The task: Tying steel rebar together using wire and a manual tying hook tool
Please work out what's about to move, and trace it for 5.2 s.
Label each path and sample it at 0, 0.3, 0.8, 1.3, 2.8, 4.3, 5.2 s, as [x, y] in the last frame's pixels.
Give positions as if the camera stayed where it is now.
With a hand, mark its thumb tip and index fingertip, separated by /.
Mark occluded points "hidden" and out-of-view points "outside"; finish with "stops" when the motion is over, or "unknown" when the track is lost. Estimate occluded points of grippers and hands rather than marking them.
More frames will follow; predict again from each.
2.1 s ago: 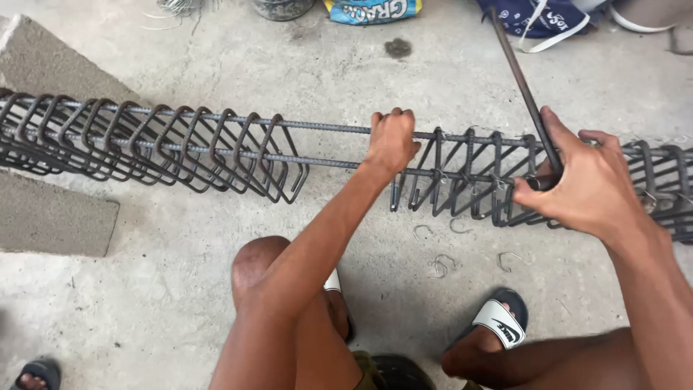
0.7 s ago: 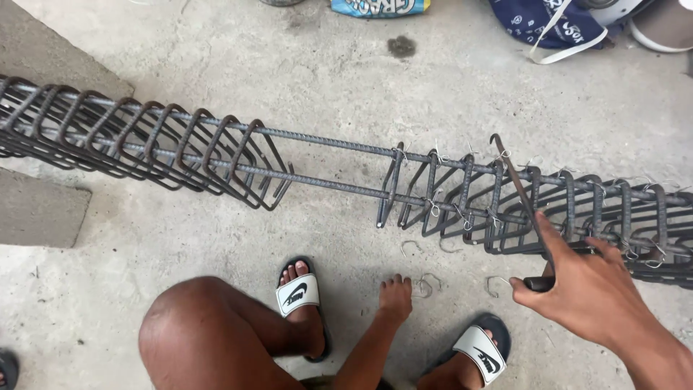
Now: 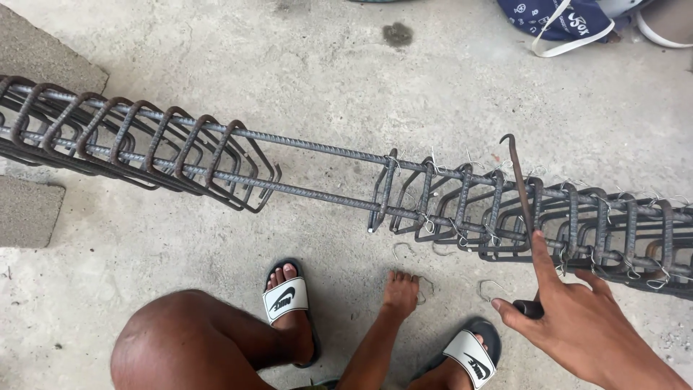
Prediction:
T-handled steel tying hook: [526, 214] [526, 213] [530, 188] [506, 178] [516, 188] stops
short piece of tie wire: [419, 292] [418, 287] [422, 308] [421, 320] [411, 240] [377, 272] [358, 274]
left hand: [412, 289]/[412, 275] [416, 290]/[408, 284] [413, 301]/[404, 302] [430, 273]/[414, 274] [422, 189]/[406, 214] [382, 236]/[366, 245] [373, 236]/[354, 248]
right hand: [497, 301]/[550, 237] [492, 295]/[544, 234] [489, 277]/[545, 210] [465, 268]/[523, 202] [424, 226]/[418, 215] [435, 245]/[416, 234] [418, 249]/[401, 242]

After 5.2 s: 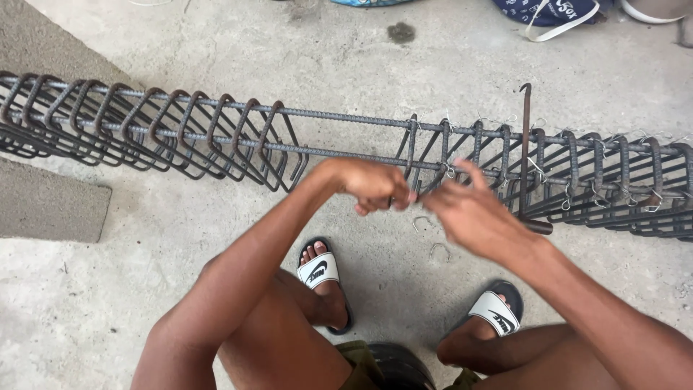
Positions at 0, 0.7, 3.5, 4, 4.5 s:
short piece of tie wire: [417, 199] [441, 166] [398, 74] [402, 76] [405, 106]
left hand: [408, 199]/[392, 210] [431, 165]/[424, 185] [372, 89]/[370, 113] [367, 91]/[362, 116] [351, 71]/[343, 136]
right hand: [447, 209]/[430, 205] [454, 160]/[455, 162] unknown

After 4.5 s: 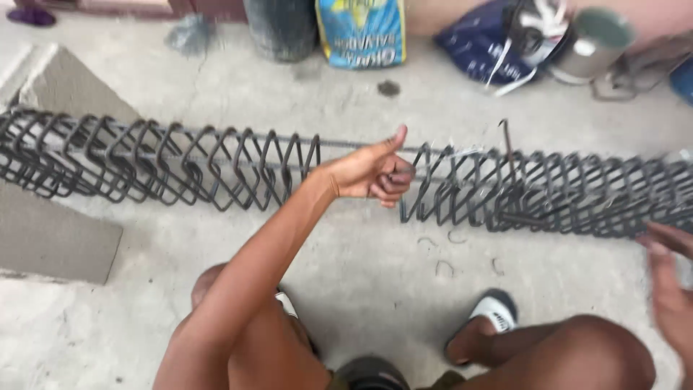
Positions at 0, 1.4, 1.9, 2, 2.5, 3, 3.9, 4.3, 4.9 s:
short piece of tie wire: [444, 155] [532, 207] [519, 203] [517, 203] [502, 199] [492, 206] [457, 248] [445, 235] [435, 227]
left hand: [400, 126]/[388, 178] [433, 218]/[429, 201] [475, 221]/[458, 190] [477, 224]/[459, 197] [467, 206]/[461, 208] [469, 228]/[470, 216] [387, 194]/[380, 194] [417, 207]/[410, 206] [415, 206]/[412, 208]
right hand: [658, 246]/[654, 229] [541, 229]/[536, 237] [529, 225]/[524, 234] [528, 227]/[525, 239] [510, 218]/[510, 223] [499, 217]/[501, 216] [475, 274]/[476, 273] [459, 257]/[460, 255] [448, 242]/[445, 240]

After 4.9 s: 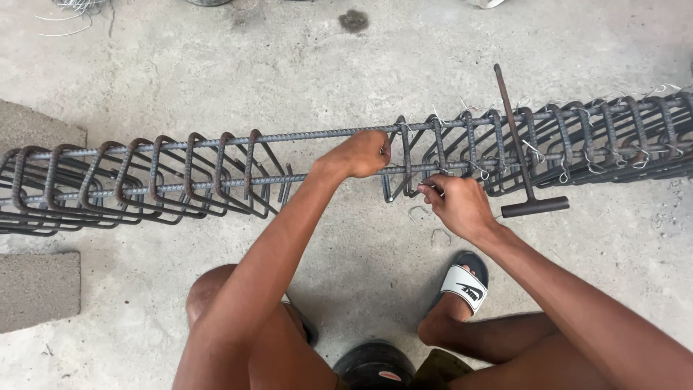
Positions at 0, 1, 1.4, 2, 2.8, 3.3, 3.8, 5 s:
T-handled steel tying hook: [515, 139] [515, 139] [515, 139] [515, 139] [515, 139] [515, 139] [500, 125] [415, 164]
short piece of tie wire: [409, 179] [406, 173] [404, 167] [403, 169] [409, 167] [411, 164] hidden hidden
left hand: [385, 159]/[382, 161] [389, 160]/[385, 160] [388, 152]/[380, 150] [379, 164]/[376, 157] [415, 170]/[388, 149] [403, 159]/[389, 167] [391, 154]/[380, 162] [374, 160]/[378, 160]
right hand: [426, 193]/[423, 191] [423, 189]/[429, 202] [419, 185]/[425, 200] [418, 182]/[423, 195] [423, 160]/[421, 180] [508, 154]/[518, 154] [501, 181]/[525, 143] [412, 218]/[415, 182]

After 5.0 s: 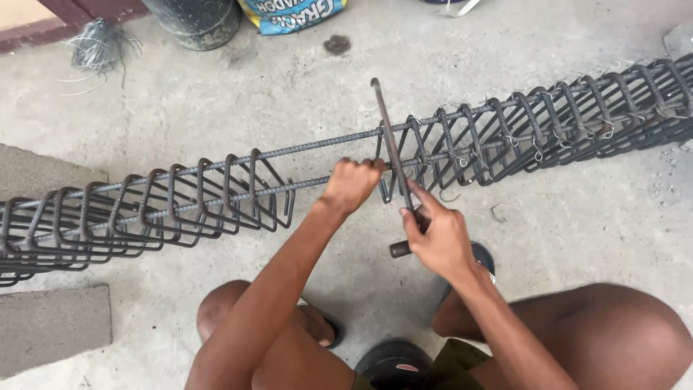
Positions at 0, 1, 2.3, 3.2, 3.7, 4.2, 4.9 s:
T-handled steel tying hook: [396, 163] [391, 175] [389, 172] [419, 149] [398, 166] [414, 150] [376, 168]
left hand: [370, 168]/[373, 168] [378, 172]/[380, 177] [378, 168]/[383, 173] [386, 170]/[391, 165] [367, 170]/[374, 169] [383, 162]/[383, 158] [313, 139]/[309, 136]
right hand: [405, 215]/[404, 181] [398, 216]/[395, 195] [402, 217]/[396, 197] [423, 197]/[424, 170] [409, 210]/[406, 186] [424, 195]/[422, 172] [383, 207]/[382, 186]

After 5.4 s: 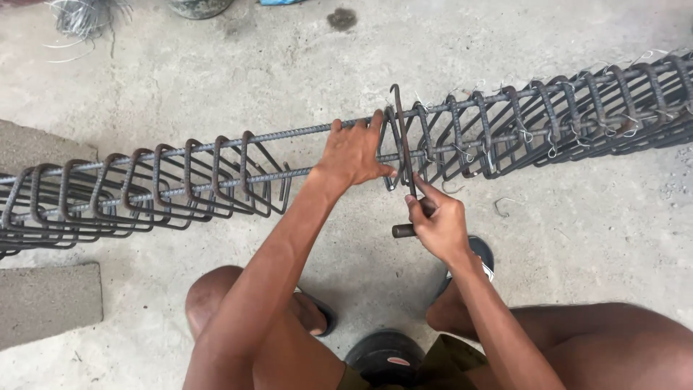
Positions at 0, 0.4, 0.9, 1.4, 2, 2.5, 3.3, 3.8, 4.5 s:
T-handled steel tying hook: [407, 157] [414, 158] [439, 156] [422, 163] [420, 174] [446, 166] [418, 174] [419, 166] [377, 166]
left hand: [391, 172]/[376, 113] [395, 176]/[378, 117] [396, 177]/[378, 119] [393, 178]/[378, 118] [391, 180]/[378, 120] [391, 182]/[375, 122] [393, 181]/[377, 121] [390, 177]/[374, 118] [371, 123]/[353, 104]
right hand: [414, 202]/[413, 179] [416, 199]/[415, 178] [441, 201]/[441, 178] [425, 212]/[427, 187] [431, 224]/[428, 198] [453, 212]/[453, 189] [426, 220]/[424, 200] [423, 211]/[422, 188] [389, 212]/[387, 186]

